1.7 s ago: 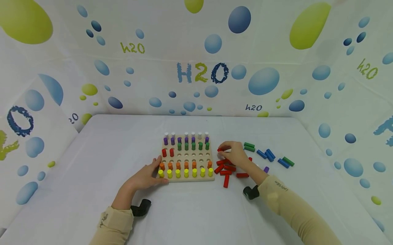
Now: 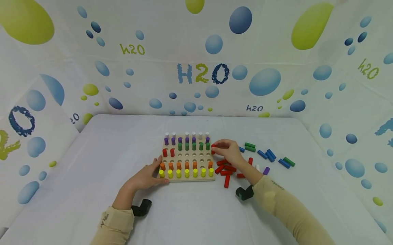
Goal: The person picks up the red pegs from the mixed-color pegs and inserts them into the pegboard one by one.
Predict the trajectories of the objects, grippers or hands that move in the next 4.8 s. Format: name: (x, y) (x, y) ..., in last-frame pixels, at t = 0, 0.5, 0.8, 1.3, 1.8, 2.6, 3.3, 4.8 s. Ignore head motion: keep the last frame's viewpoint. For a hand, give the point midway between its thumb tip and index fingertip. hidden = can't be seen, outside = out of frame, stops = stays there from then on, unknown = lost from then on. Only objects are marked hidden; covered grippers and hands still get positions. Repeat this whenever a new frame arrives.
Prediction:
red cylindrical peg: (213, 149) (209, 150) (205, 150) (198, 151) (194, 151) (188, 151) (181, 151) (180, 152)
right hand: (208, 146) (204, 147) (200, 147) (193, 149) (188, 150) (183, 148) (176, 149) (174, 152)

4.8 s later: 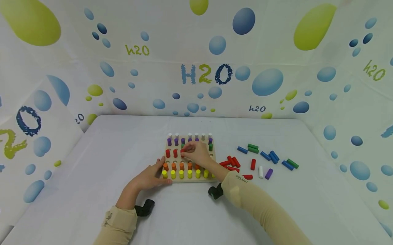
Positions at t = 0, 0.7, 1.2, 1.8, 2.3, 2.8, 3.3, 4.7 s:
right hand: (177, 152) (179, 151) (187, 150) (200, 149) (209, 151) (215, 156) (217, 159) (216, 164)

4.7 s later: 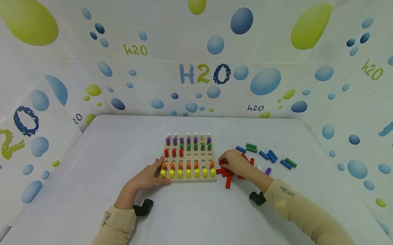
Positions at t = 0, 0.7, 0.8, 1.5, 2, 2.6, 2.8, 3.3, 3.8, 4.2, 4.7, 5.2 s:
red cylindrical peg: (223, 162) (223, 161) (223, 161) (223, 157) (224, 152) (218, 150) (214, 150) (208, 149) (200, 148) (195, 148) (190, 149) (189, 151)
right hand: (215, 163) (215, 164) (215, 163) (216, 159) (217, 153) (210, 152) (207, 151) (201, 150) (193, 149) (188, 149) (184, 150) (184, 152)

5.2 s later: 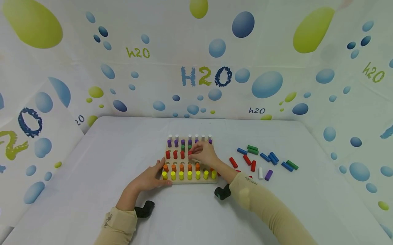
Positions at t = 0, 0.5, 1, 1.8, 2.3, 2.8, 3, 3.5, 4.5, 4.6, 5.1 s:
right hand: (185, 153) (185, 154) (186, 154) (191, 153) (201, 151) (213, 152) (216, 154) (226, 156) (225, 163) stops

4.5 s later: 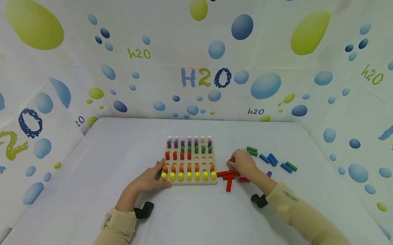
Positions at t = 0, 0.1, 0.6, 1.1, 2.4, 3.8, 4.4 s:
red cylindrical peg: (232, 161) (232, 161) (232, 160) (230, 157) (221, 156) (202, 155) (197, 155)
right hand: (224, 163) (224, 164) (223, 163) (223, 159) (216, 154) (196, 153) (192, 153)

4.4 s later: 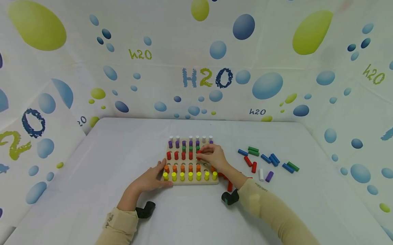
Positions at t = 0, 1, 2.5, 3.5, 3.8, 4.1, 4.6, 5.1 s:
right hand: (194, 153) (192, 154) (202, 153) (226, 153) (232, 154) (238, 155) (241, 158) (241, 160)

